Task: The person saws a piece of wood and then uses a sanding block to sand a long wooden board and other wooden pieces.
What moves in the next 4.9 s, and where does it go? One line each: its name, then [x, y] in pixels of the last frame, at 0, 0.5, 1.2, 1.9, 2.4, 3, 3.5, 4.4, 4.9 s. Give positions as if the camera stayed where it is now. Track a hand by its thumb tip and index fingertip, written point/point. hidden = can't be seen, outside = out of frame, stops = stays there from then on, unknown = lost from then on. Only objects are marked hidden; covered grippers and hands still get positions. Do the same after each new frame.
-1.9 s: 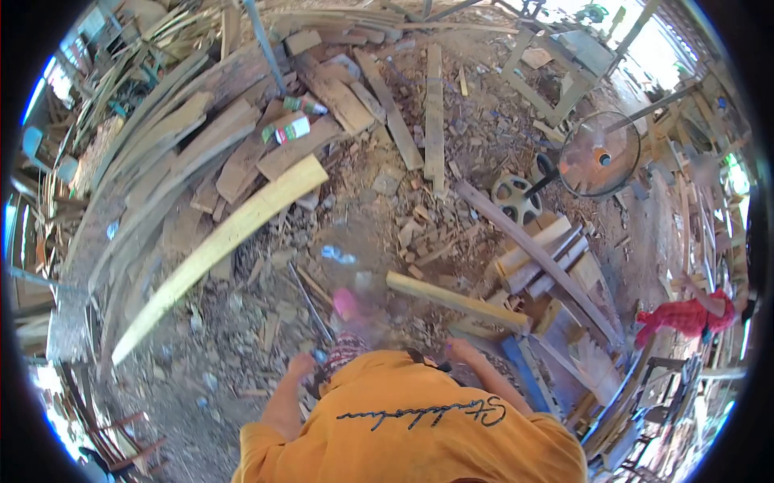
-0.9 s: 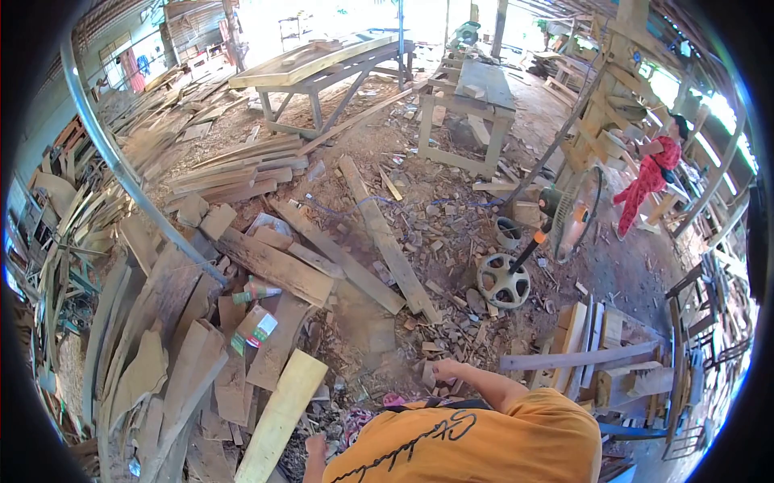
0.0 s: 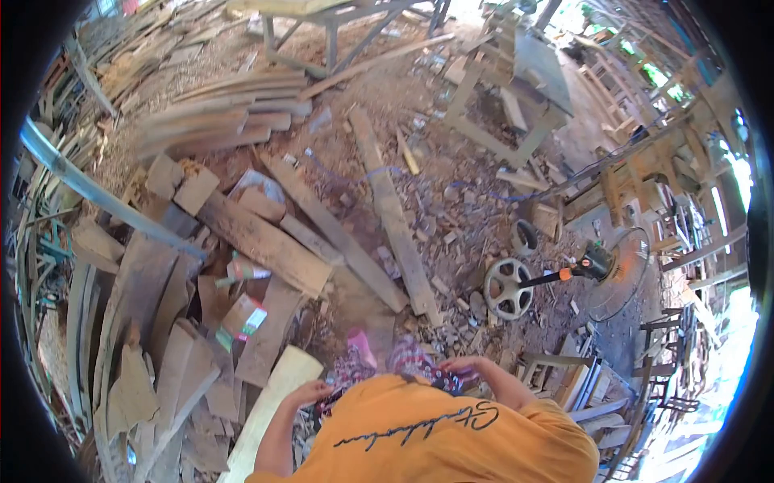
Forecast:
left hand: [334, 391]/[330, 394] [316, 340]/[313, 345] [314, 250]/[315, 253] [323, 159]/[324, 160] [391, 162]/[388, 164] [443, 225]/[441, 225] [437, 304]/[435, 301] [463, 465]/[463, 459] [475, 464]/[473, 459]
right hand: [440, 373]/[432, 374] [423, 293]/[429, 299] [448, 230]/[450, 233] [439, 221]/[440, 228] [434, 287]/[431, 293] [424, 351]/[420, 355] [335, 413]/[329, 409] [308, 431]/[305, 426] outside

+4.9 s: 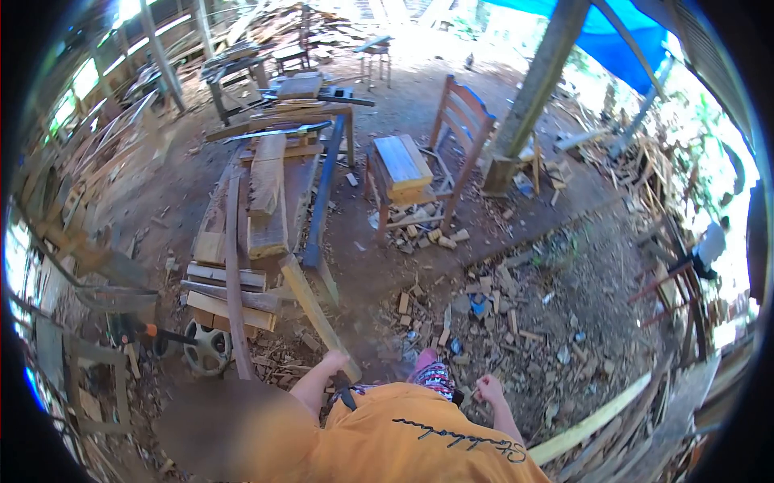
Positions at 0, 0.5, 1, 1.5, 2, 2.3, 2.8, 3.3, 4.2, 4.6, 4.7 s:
small wooden sanding block: hidden hidden hidden hidden hidden hidden [269, 115] [272, 172] [304, 136] [295, 134] [293, 135]
thick wooden slab with a saw line: [267, 175] [267, 175] [267, 175] [267, 175] [267, 175] [267, 175] [267, 175] [267, 175] [261, 166] [262, 145] [262, 143]
left hand: [349, 358]/[343, 366] [375, 301]/[374, 307] [346, 258]/[343, 263] [317, 234]/[317, 239] [344, 238]/[347, 245] [359, 246]/[364, 249] [309, 217]/[312, 228] [258, 181]/[259, 185] [256, 191]/[243, 197] [274, 170]/[245, 174] [278, 171]/[247, 171]
right hand: [479, 381]/[480, 384] [510, 328]/[513, 332] [420, 221]/[423, 224] [306, 125]/[306, 120] [287, 131]/[287, 122] [288, 132]/[288, 123] [276, 115]/[277, 114] [273, 155]/[277, 168] [302, 133]/[305, 141] [295, 132]/[298, 138] [294, 131]/[297, 138]

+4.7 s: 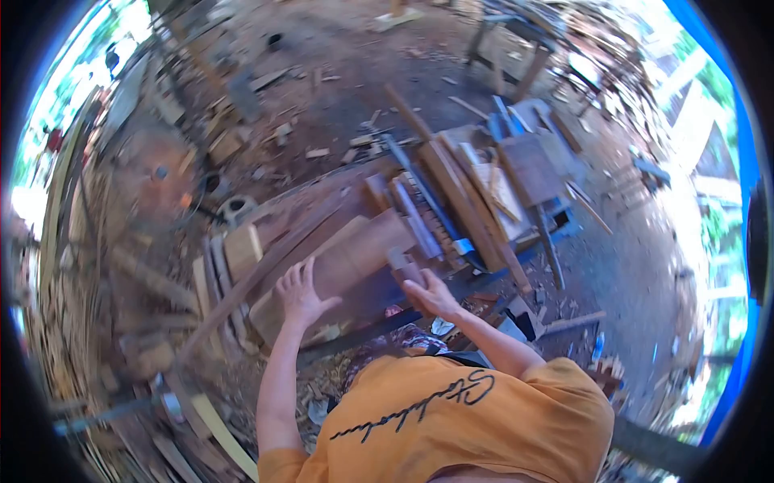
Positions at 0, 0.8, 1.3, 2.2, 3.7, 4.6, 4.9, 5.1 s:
long narrow dark wooden board: [259, 270] [259, 270] [259, 270] [252, 284] [347, 271] [355, 244] stops
small wooden sanding block: [408, 278] [500, 257] [555, 216] [494, 199] [420, 263] [439, 297] [435, 303] [423, 297]
thick wooden slab with a saw line: [351, 258] [419, 187] [497, 172] [492, 167] stops
left hand: [338, 301]/[310, 259] [432, 217]/[407, 195] [519, 197]/[495, 169] [256, 294]/[237, 287] [341, 284]/[342, 262] [376, 291]/[385, 272] [370, 292]/[373, 275] [389, 317]/[379, 309]
right hand: [406, 283]/[411, 280] [503, 256]/[496, 256] [560, 214]/[552, 214] [495, 197]/[495, 191] [421, 283]/[435, 255] [436, 314]/[448, 299] [430, 317]/[442, 305] [417, 311]/[430, 301]

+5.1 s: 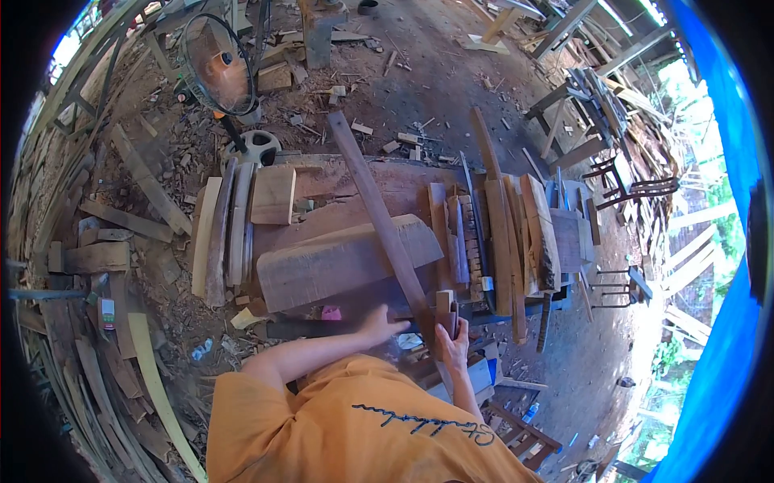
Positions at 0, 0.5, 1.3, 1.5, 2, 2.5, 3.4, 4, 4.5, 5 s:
long narrow dark wooden board: [387, 235] [386, 235] [390, 224] [394, 238] [393, 236] [394, 228] [396, 233] [424, 264] [405, 271] [393, 283]
small wooden sanding block: [446, 316] [406, 291] [386, 248] [372, 186] [366, 174] [376, 203] [399, 161] [498, 281] [462, 316] [454, 356]
left hand: [407, 324]/[399, 311] [431, 342]/[432, 326] [426, 339]/[420, 323] [428, 345]/[422, 332] [429, 341]/[423, 329] [427, 341]/[421, 330] [429, 333]/[422, 320] [450, 324]/[440, 314] [418, 311]/[413, 304] [419, 332]/[417, 327]
right hand: [437, 327]/[449, 322] [407, 305]/[418, 280] [385, 260]/[390, 234] [374, 207]/[379, 181] [368, 195]/[373, 172] [376, 222]/[379, 196] [397, 180]/[410, 154] [510, 277]/[488, 280] [474, 313]/[460, 311] [453, 360]/[450, 349]

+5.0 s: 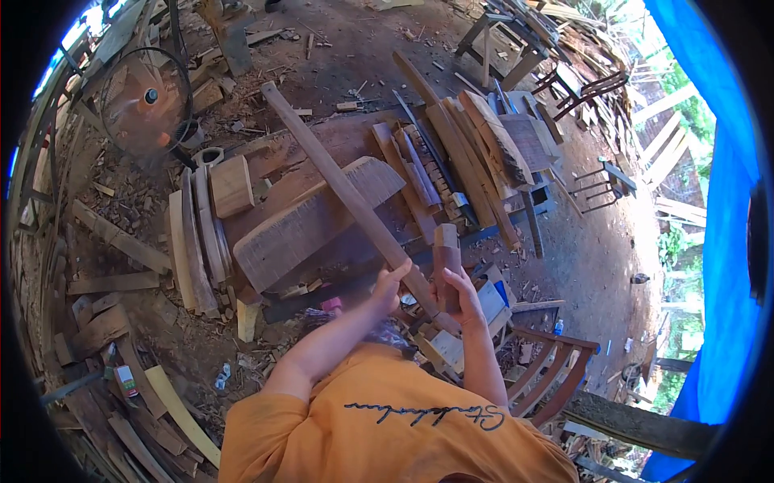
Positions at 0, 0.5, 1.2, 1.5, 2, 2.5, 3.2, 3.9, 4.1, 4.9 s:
long narrow dark wooden board: [357, 208] [349, 234] [344, 257] [331, 248] [329, 229] [328, 243] [328, 231] [323, 219] [320, 220] [319, 213]
small wooden sanding block: [447, 268] [475, 317] [420, 309] [336, 314] [313, 276] [305, 205] [307, 344] [301, 249] [321, 147] [374, 215]
left hand: [406, 260]/[403, 258] [362, 288]/[359, 293] [373, 340]/[377, 328] [352, 357]/[353, 350] [342, 354]/[343, 351] [330, 359]/[328, 360] [340, 363]/[330, 358] [331, 364]/[320, 360] [324, 365]/[311, 362] [315, 353]/[295, 345]
right hand: [446, 270]/[442, 264] [479, 318]/[471, 306] [418, 319]/[430, 291] [347, 323]/[335, 302] [326, 280]/[307, 258] [312, 222]/[296, 202] [326, 330]/[298, 329] [320, 262]/[295, 251] [327, 162]/[314, 140] [383, 198]/[365, 204]

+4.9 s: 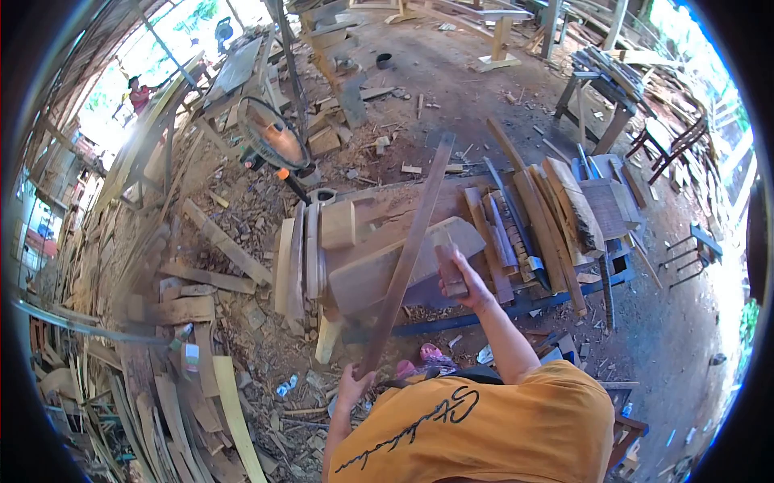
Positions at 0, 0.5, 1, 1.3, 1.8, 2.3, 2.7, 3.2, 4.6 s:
long narrow dark wooden board: [408, 260] [415, 244] [407, 252] [399, 266] [368, 314] [400, 260] [415, 223] [413, 229] [396, 274]
small wooden sanding block: [449, 266] [411, 288] [366, 346] [352, 356] [335, 391] [358, 352] [371, 299] [359, 314] [402, 147]
left hand: [374, 374]/[360, 364] [379, 345]/[357, 334] [359, 333]/[346, 334] [338, 344]/[323, 346] [316, 378]/[312, 378] [354, 337]/[341, 334] [380, 293]/[364, 287] [371, 313]/[346, 302] [370, 340]/[342, 332]
right hand: [457, 252]/[444, 256] [416, 300]/[414, 278] [378, 368]/[370, 330] [355, 390]/[344, 345] [342, 415]/[332, 387] [366, 365]/[368, 342] [393, 311]/[397, 304] [380, 324]/[388, 315] [411, 150]/[410, 141]

